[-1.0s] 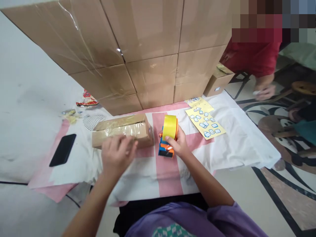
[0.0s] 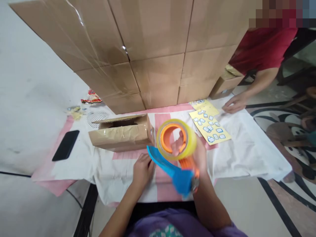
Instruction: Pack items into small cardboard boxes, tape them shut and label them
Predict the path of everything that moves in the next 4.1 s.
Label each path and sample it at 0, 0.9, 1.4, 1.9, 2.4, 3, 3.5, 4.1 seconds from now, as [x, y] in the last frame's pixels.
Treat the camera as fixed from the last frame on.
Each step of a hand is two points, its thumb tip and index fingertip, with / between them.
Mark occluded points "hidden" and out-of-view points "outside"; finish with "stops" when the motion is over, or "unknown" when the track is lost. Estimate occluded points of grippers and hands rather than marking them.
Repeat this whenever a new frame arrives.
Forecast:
tape dispenser with yellow roll: [169, 136] [168, 144] [168, 144] [168, 144] [168, 144] [188, 138] [175, 116] [170, 108]
strip of clear tape: [155, 155] [137, 157] [123, 124] [126, 126] hidden hidden hidden hidden
left hand: [156, 158]/[157, 165] [138, 158]/[139, 152] [118, 134]/[119, 120] [129, 143]/[133, 132] [136, 145]/[138, 135] stops

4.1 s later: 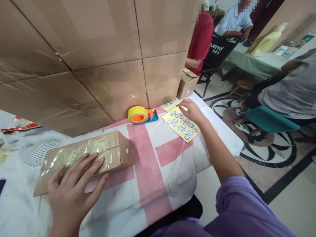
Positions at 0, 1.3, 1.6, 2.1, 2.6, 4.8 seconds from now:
small taped cardboard box: [85, 161] [85, 161] [85, 161] [83, 163] [211, 122] [198, 95]
small blue-edged label: [178, 107] [128, 149] hidden hidden hidden hidden
left hand: [103, 173]/[103, 158] [104, 172]/[104, 159] [106, 171]/[104, 159] [101, 174]/[101, 164] [61, 225]/[36, 226] unknown
right hand: [177, 108]/[172, 108] [130, 151]/[127, 151] [127, 167]/[124, 147] [110, 181]/[124, 137] [211, 145]/[235, 125] [115, 177]/[118, 137]

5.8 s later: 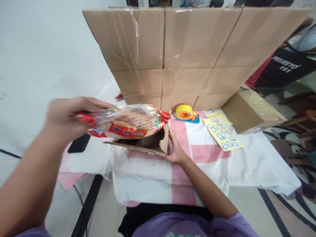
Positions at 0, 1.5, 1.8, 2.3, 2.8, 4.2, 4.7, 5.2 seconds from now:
tape dispenser with yellow roll: [186, 114] [186, 114] [187, 113] [187, 126] [217, 173] [219, 176] [215, 182] [237, 177]
small taped cardboard box: [143, 140] [155, 148] [153, 148] [152, 148] [149, 149] stops
strip of clear tape: hidden hidden hidden hidden hidden hidden [207, 231] [142, 189]
left hand: [108, 120]/[98, 116] [154, 154]/[155, 138] [154, 155]/[152, 135] [155, 156]/[154, 136] [214, 188]/[209, 166] [206, 204]/[204, 207] [205, 219]/[204, 226] [143, 180]/[141, 175]
right hand: [160, 158]/[166, 128] [179, 136]/[173, 128] [175, 117]/[183, 110] [197, 125]/[190, 126] [257, 177]/[233, 173] [249, 174]/[233, 162] [242, 175]/[227, 167] [286, 193]/[245, 175]

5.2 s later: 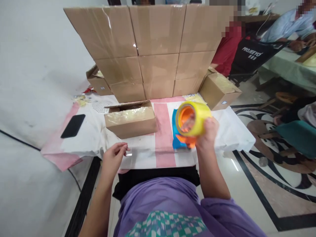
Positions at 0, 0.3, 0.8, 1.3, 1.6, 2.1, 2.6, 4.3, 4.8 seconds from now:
tape dispenser with yellow roll: [190, 124] [176, 116] stops
small taped cardboard box: [130, 120] [130, 120] [130, 120] [131, 121] [130, 121] [132, 120] [132, 120] [237, 114] [228, 102]
strip of clear tape: [128, 154] [122, 137] [133, 138] [133, 111] [130, 113] hidden hidden hidden hidden
left hand: [128, 146]/[127, 145] [120, 132]/[113, 129] [134, 133]/[126, 123] [134, 123]/[129, 107] [134, 125]/[137, 119] stops
right hand: [206, 117]/[193, 120] [178, 98]/[178, 109] [130, 134]/[130, 136] [137, 107]/[139, 110] [137, 108]/[141, 100] [203, 113]/[199, 113] [203, 110]/[201, 110] [236, 118]/[272, 120] unknown

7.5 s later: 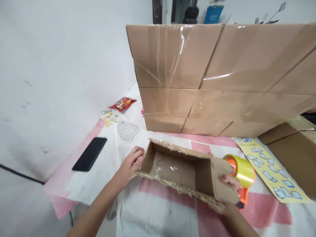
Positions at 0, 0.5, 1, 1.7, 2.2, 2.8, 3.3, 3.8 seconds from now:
small cardboard box with worn flaps: [180, 174] [178, 171] [177, 167] [174, 171] [170, 175] [180, 196] [177, 187] [185, 183]
red snack packet: [123, 104] [125, 98] [140, 118] [186, 178] [185, 178] outside outside [200, 217]
left hand: [140, 152]/[144, 153] [124, 104]/[119, 101] unknown

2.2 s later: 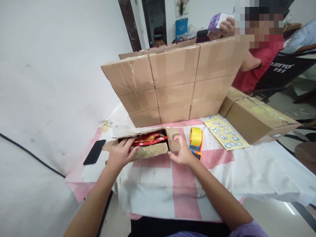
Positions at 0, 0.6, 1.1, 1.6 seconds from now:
small cardboard box with worn flaps: [143, 143] [144, 146] [146, 147] [150, 143]
red snack packet: [148, 139] [143, 149] [143, 149] [142, 142]
left hand: [139, 146]/[135, 141] [134, 161]/[137, 159] [142, 159]/[145, 156] [144, 151]/[149, 146]
right hand: [170, 152]/[174, 142] [173, 140]/[173, 136] [175, 138]/[176, 133] [176, 142]/[175, 136]

